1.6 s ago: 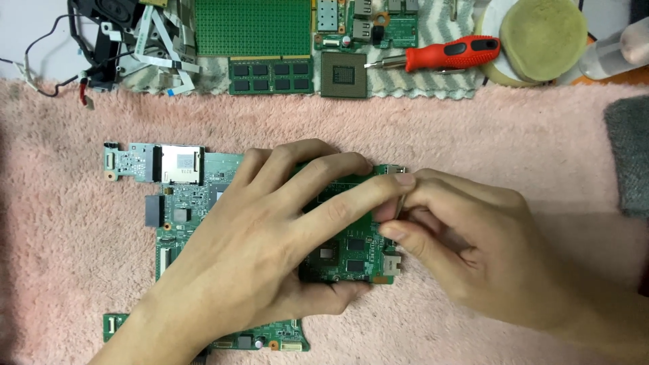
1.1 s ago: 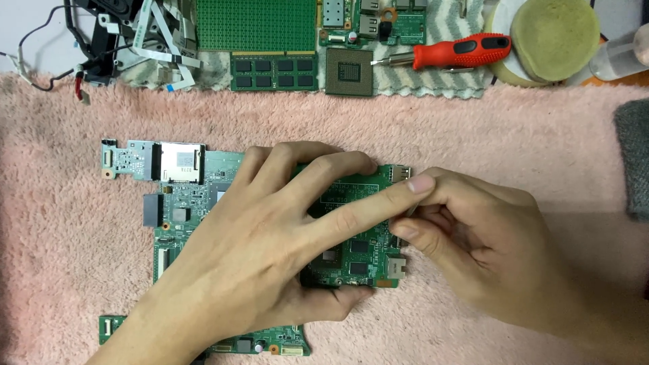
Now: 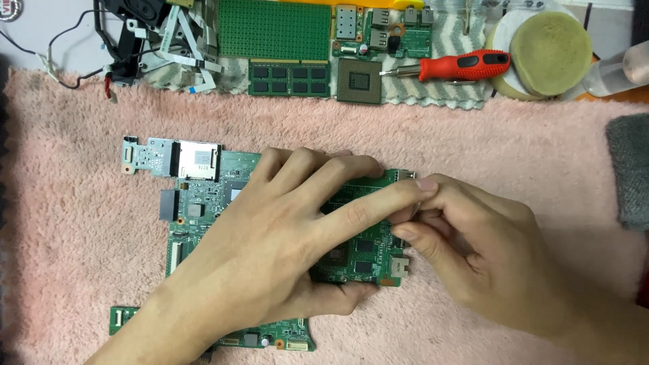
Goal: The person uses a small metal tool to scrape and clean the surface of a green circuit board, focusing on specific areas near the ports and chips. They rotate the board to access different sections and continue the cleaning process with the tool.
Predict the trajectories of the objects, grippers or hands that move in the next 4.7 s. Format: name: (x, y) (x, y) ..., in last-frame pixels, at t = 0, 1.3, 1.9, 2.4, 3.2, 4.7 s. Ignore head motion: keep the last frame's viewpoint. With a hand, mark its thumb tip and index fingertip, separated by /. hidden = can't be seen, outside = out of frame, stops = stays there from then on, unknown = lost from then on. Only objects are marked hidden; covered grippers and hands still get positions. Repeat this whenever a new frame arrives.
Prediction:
thin metal scraping tool: (417, 208) (416, 214) (414, 215) (413, 213) (417, 208) (428, 239)
left hand: (382, 291)/(419, 181) (379, 288)/(421, 183) (379, 287)/(417, 185) (384, 290)/(418, 185) (384, 288)/(418, 183) (387, 288)/(401, 172)
right hand: (403, 228)/(409, 225) (406, 229)/(406, 226) (404, 231)/(414, 232) (401, 235)/(411, 233) (401, 230)/(421, 235) (413, 248)/(404, 245)

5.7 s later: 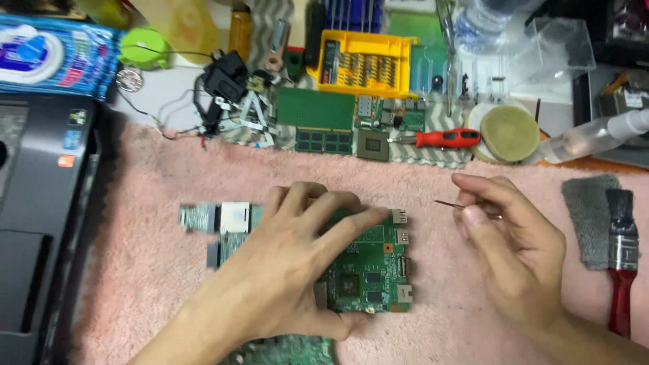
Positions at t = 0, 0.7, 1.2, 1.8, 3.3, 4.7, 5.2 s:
green laptop motherboard: (296, 279) (291, 331) outside outside (421, 358) (415, 333) (417, 334)
thin metal scraping tool: (469, 209) (452, 252) (502, 264) (476, 226) (411, 310) (385, 286) (384, 286)
left hand: (364, 326)/(384, 215) (392, 310)/(340, 211) (454, 325)/(376, 232) (366, 297)/(369, 254) (337, 269)/(340, 257) (329, 260)/(333, 239) (323, 301)/(323, 259)
right hand: (468, 215)/(456, 183) (425, 266)/(411, 236) (453, 244)/(451, 280) (430, 237)/(432, 254) (399, 300)/(387, 265) (396, 272)/(377, 267) (396, 273)/(372, 265)

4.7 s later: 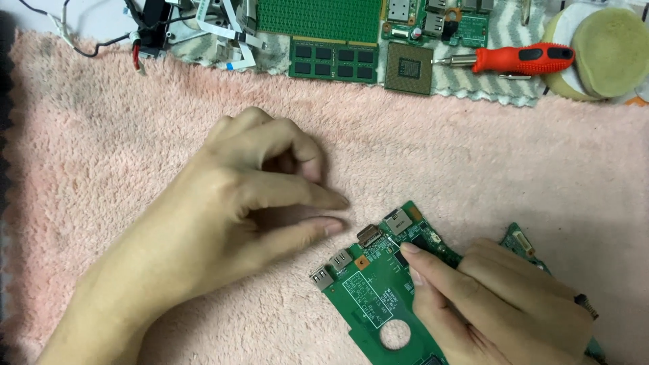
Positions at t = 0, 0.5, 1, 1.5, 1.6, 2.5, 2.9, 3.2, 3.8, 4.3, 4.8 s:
left hand: (346, 244)/(352, 214) (338, 300)/(337, 241) (341, 300)/(339, 243) (337, 300)/(346, 237) (337, 299)/(345, 236) (338, 301)/(341, 237) (337, 306)/(341, 239) (338, 305)/(342, 239) (338, 302)/(345, 241) (338, 302)/(347, 239) (340, 298)/(348, 237)
right hand: (434, 253)/(407, 247) (434, 255)/(403, 246) (435, 256)/(404, 246) (430, 258)/(405, 245) (428, 259)/(404, 243) (435, 254)/(402, 244) (434, 257)/(400, 245) (428, 257)/(400, 246) (422, 262)/(402, 247) stops

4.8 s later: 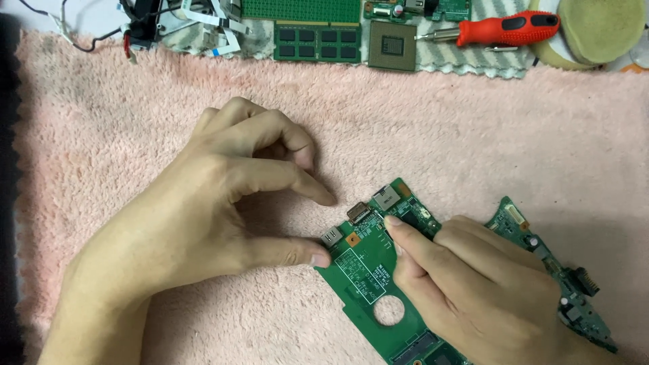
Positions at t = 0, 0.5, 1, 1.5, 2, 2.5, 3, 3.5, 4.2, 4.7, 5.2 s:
green laptop motherboard: (457, 314) (453, 317) (447, 320) (438, 326) (438, 327) (441, 323) (447, 323) (444, 312) (438, 317) stops
thin metal scraping tool: (402, 248) (402, 253) (401, 252) (401, 250) (401, 250) (405, 248) (410, 247) (427, 248) (411, 251) (409, 252) (406, 251)
left hand: (327, 271)/(333, 213) (327, 274)/(333, 214) (325, 275)/(329, 216) (323, 281)/(328, 219) (323, 281)/(328, 219) (323, 278)/(328, 217) (325, 279)/(328, 218) (324, 273)/(327, 215) (326, 277)/(348, 219) stops
right hand: (409, 239)/(390, 222) (406, 240)/(390, 224) (406, 241)/(387, 226) (408, 231)/(388, 223) (403, 233)/(385, 224) (408, 230)/(392, 224) (418, 225)/(392, 223) (423, 230)/(404, 231) (413, 227)/(387, 224) (410, 233)/(390, 227) (407, 228)/(386, 225)

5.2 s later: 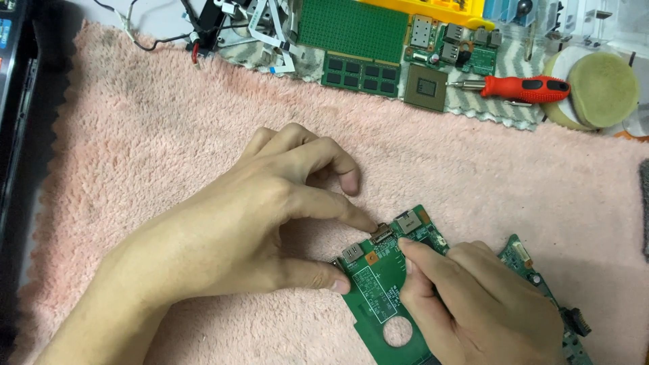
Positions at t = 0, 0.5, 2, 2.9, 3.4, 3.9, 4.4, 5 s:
green laptop motherboard: (460, 340) (461, 340) (464, 342) (463, 355) (465, 341) (471, 332) stops
thin metal scraping tool: (422, 274) (423, 275) (423, 275) (493, 265) (449, 264) (445, 263) (443, 264) (439, 270)
left hand: (345, 294)/(378, 238) (346, 295)/(378, 239) (344, 295)/(379, 237) (341, 307)/(376, 244) (345, 298)/(380, 239) (350, 292)/(382, 239) stops
right hand: (424, 252)/(404, 247) (431, 255)/(407, 248) (425, 260)/(406, 251) (461, 259)/(440, 246) (432, 256)/(417, 249) stops

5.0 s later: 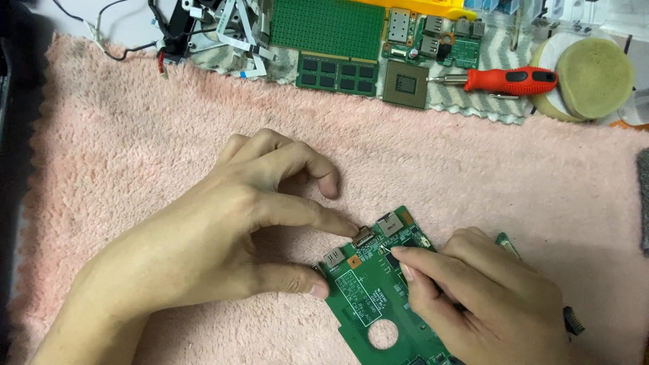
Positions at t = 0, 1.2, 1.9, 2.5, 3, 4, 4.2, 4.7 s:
green laptop motherboard: (447, 340) (448, 345) (450, 346) (452, 346) (454, 343) (454, 342) (453, 343) (454, 359)
thin metal scraping tool: (423, 273) (418, 279) (441, 273) (430, 283) (425, 283) (429, 283) (430, 281) (483, 274)
right hand: (413, 257)/(397, 253) (414, 263)/(395, 256) (422, 264)/(408, 260) (421, 265)/(402, 259) (416, 267)/(399, 259) (424, 262)/(403, 260) (422, 259)/(401, 257) (447, 271)/(445, 269)

